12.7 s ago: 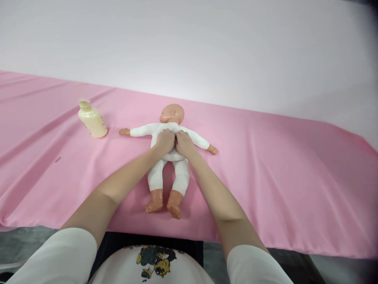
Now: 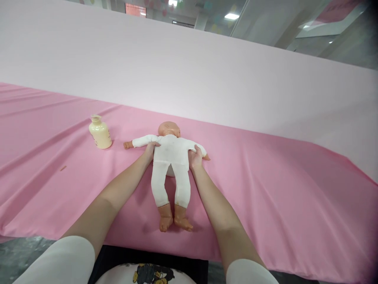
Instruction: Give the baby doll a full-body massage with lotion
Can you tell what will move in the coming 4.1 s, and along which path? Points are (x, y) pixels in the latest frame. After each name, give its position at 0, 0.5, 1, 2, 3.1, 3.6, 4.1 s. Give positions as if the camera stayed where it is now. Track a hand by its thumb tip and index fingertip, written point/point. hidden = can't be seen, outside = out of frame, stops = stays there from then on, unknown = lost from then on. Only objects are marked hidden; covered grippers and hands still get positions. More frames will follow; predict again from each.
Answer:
baby doll in white onesie: (171, 156) (170, 155) (167, 163) stops
right hand: (189, 146)/(179, 147) (183, 147)/(179, 147) (182, 155)/(179, 164) (179, 159)/(170, 163) (176, 148)/(172, 137) unknown

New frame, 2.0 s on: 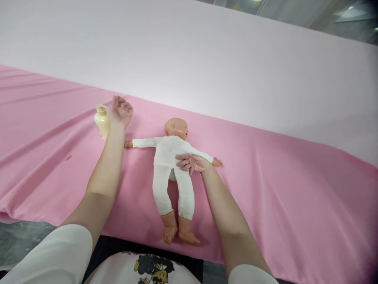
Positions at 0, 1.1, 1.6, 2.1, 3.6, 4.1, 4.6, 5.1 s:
left hand: (114, 93)/(122, 100) (189, 138)/(197, 134) (190, 120)/(190, 117) (174, 124)/(170, 117) (176, 126)/(176, 120) (176, 126)/(176, 120) (170, 121)/(171, 117) (173, 122)/(172, 116)
right hand: (185, 155)/(176, 158) (184, 144)/(180, 132) unknown

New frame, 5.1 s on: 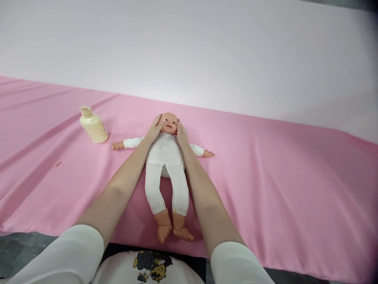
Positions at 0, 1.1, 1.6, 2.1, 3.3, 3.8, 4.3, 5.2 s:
left hand: (165, 119)/(164, 113) (169, 126)/(162, 114) (162, 120)/(162, 114) (165, 122)/(160, 115) (165, 122)/(161, 114) (160, 123)/(160, 116) (161, 126)/(160, 116) (165, 128)/(161, 114)
right hand: (178, 121)/(178, 117) (171, 124)/(179, 117) (173, 124)/(178, 115) (171, 125)/(177, 115) (171, 125)/(178, 117) (174, 126)/(177, 117) unknown

